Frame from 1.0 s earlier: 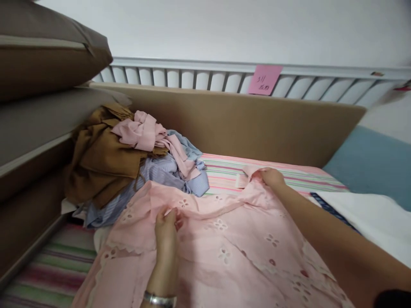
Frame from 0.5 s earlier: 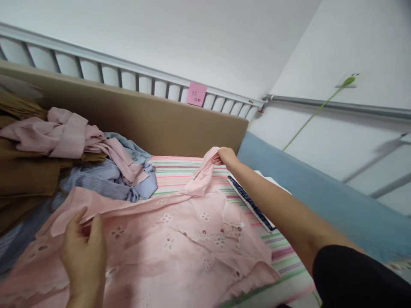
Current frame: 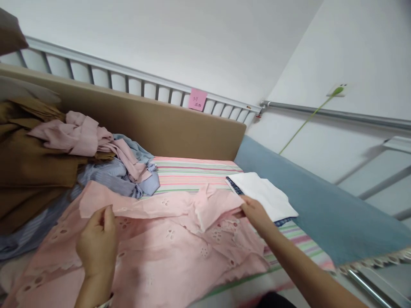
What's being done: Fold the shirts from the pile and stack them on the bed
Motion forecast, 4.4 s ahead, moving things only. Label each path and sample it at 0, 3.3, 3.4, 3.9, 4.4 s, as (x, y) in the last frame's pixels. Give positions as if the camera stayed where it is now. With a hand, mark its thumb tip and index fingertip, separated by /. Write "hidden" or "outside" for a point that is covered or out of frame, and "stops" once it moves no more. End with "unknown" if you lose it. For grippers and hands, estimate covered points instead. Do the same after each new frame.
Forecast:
pink eyelet shirt: (154, 244) (167, 254) (159, 258) (138, 271) (136, 264)
left hand: (109, 209)/(110, 208) (105, 241)/(110, 240) (103, 242)/(109, 240) (98, 248)/(107, 244) (105, 247)/(106, 254)
right hand: (237, 202)/(230, 203) (206, 194)/(205, 190) (188, 188)/(185, 184) (89, 210)/(90, 208) (120, 198)/(120, 190)

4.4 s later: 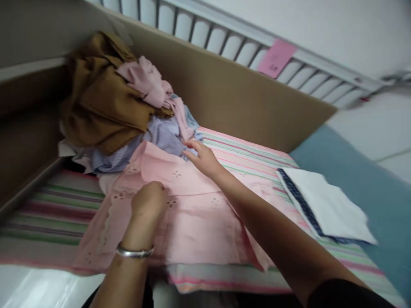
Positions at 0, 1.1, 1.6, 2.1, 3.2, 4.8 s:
pink eyelet shirt: (189, 214) (235, 220) (219, 209) (233, 220) (225, 214) (244, 228)
left hand: (166, 191)/(165, 196) (142, 151)/(133, 141) unknown
right hand: (184, 154)/(183, 147) (283, 187)/(279, 181) (290, 188)/(281, 183) (284, 188)/(277, 183) (297, 186)/(287, 182) (308, 185)/(303, 182)

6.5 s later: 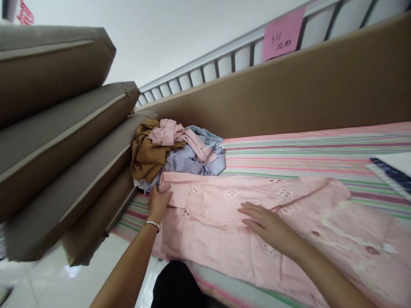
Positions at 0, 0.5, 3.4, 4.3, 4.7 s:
pink eyelet shirt: (241, 231) (236, 229) (300, 246) (275, 239) (275, 242)
left hand: (171, 191)/(158, 185) (160, 202)/(155, 207) (251, 217)/(249, 205) (197, 251)/(194, 238) (199, 256)/(198, 242)
right hand: (245, 219)/(239, 211) (246, 223)/(241, 215) (263, 207)/(259, 193) (309, 263)/(300, 245) (293, 295)/(294, 291)

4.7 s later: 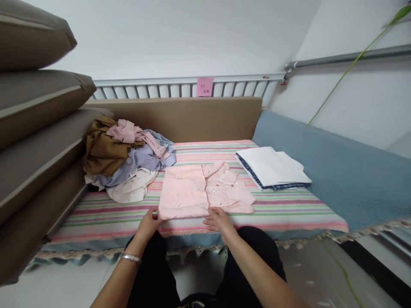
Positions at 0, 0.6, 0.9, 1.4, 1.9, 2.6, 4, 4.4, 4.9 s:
pink eyelet shirt: (202, 191) (200, 190) (200, 189) (199, 190) (200, 190) (194, 191) (201, 190) (199, 186) (180, 185)
left hand: (162, 217)/(160, 210) (184, 209)/(188, 208) (186, 211)/(188, 210) (180, 205)/(180, 197) (183, 197)/(183, 187) (191, 189)/(187, 181) (204, 197)/(202, 186) (197, 187)/(197, 182) (168, 180)/(170, 183)
right hand: (209, 208)/(209, 209) (206, 206)/(206, 205) (207, 203)/(205, 206) (198, 205)/(199, 201) (211, 189)/(210, 187) (167, 169)/(168, 170) (241, 179)/(242, 185) (220, 165)/(221, 168) (167, 190)/(166, 189)

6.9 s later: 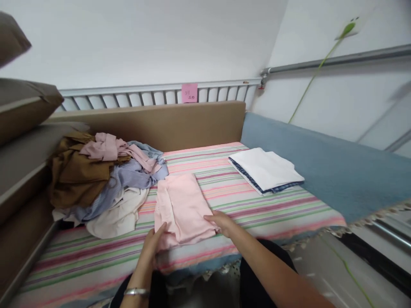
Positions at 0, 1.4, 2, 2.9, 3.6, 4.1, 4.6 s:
pink eyelet shirt: (183, 210) (180, 223) (194, 223) stops
right hand: (203, 217)/(205, 216) (191, 185)/(190, 181) (228, 215)/(227, 217) (228, 215)/(228, 220) (222, 200)/(219, 202) (229, 208)/(227, 208) (229, 221)/(231, 227)

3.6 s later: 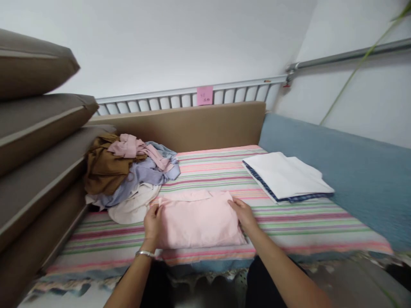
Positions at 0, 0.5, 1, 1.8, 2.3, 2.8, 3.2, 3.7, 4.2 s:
left hand: (162, 207)/(164, 209) (160, 217)/(162, 219) (163, 229)/(164, 232) (163, 224)/(165, 229) (162, 200)/(163, 209) (168, 201)/(168, 205) (160, 206)/(164, 213) (159, 216)/(162, 221) (163, 217)/(161, 221)
right hand: (228, 202)/(226, 204) (235, 211)/(234, 211) (235, 224)/(236, 230) (209, 213)/(210, 201) (211, 215)/(212, 203) (212, 215)/(213, 204) (215, 212)/(216, 202) (220, 224)/(220, 212) (227, 216)/(225, 208)

